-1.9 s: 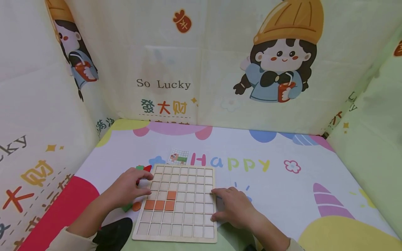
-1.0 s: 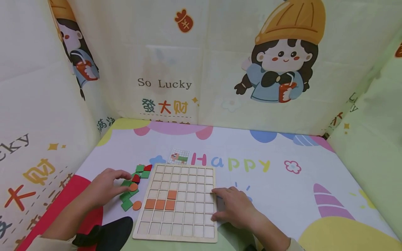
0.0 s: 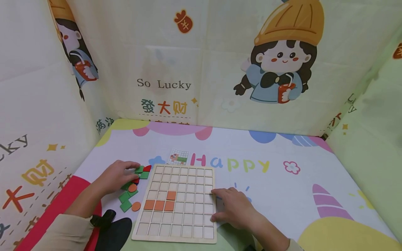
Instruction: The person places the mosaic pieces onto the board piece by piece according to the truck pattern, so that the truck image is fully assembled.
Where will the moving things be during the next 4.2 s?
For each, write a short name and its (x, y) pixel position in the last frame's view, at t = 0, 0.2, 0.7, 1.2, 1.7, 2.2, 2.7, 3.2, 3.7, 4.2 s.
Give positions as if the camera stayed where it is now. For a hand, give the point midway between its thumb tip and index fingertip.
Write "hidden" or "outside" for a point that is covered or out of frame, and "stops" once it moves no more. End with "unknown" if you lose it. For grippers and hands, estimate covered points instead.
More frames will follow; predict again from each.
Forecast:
orange square tile: hidden hidden hidden (140, 169) (140, 169) (141, 167) (140, 166) (140, 166) (143, 163) (155, 171)
left hand: (137, 175) (138, 176) (142, 178) (137, 169) (139, 169) (139, 168) (138, 167) (137, 168) (140, 164) (153, 173)

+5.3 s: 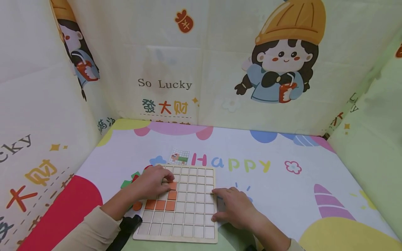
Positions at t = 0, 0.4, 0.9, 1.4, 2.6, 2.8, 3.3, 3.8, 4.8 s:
left hand: (171, 186) (173, 188) (173, 188) (170, 184) (146, 176) (145, 177) (147, 179) (148, 169) (149, 170)

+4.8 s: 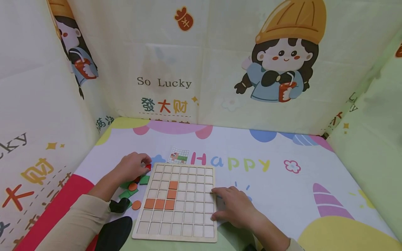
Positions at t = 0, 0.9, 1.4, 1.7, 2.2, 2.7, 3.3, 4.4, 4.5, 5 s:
red quarter-circle tile: (148, 167) (155, 171) (162, 179) (163, 182) stops
left hand: (148, 169) (155, 174) (162, 183) (164, 185) (165, 186) (166, 187) (165, 187) (165, 187) (165, 186) (154, 179)

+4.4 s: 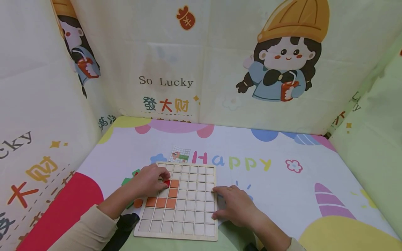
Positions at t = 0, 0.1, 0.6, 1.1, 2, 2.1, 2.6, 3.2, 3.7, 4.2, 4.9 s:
red quarter-circle tile: hidden hidden hidden (137, 175) (137, 175) (137, 174) (138, 172) (139, 171) (141, 172) (149, 182) (155, 189)
left hand: (167, 186) (167, 185) (156, 178) (141, 179) (135, 177) (135, 176) (136, 175) (138, 175) (141, 176) (149, 189) (155, 194)

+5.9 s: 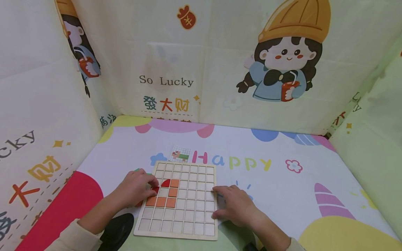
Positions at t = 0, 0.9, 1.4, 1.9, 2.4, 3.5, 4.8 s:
left hand: (155, 194) (155, 195) (155, 195) (154, 194) (134, 181) stops

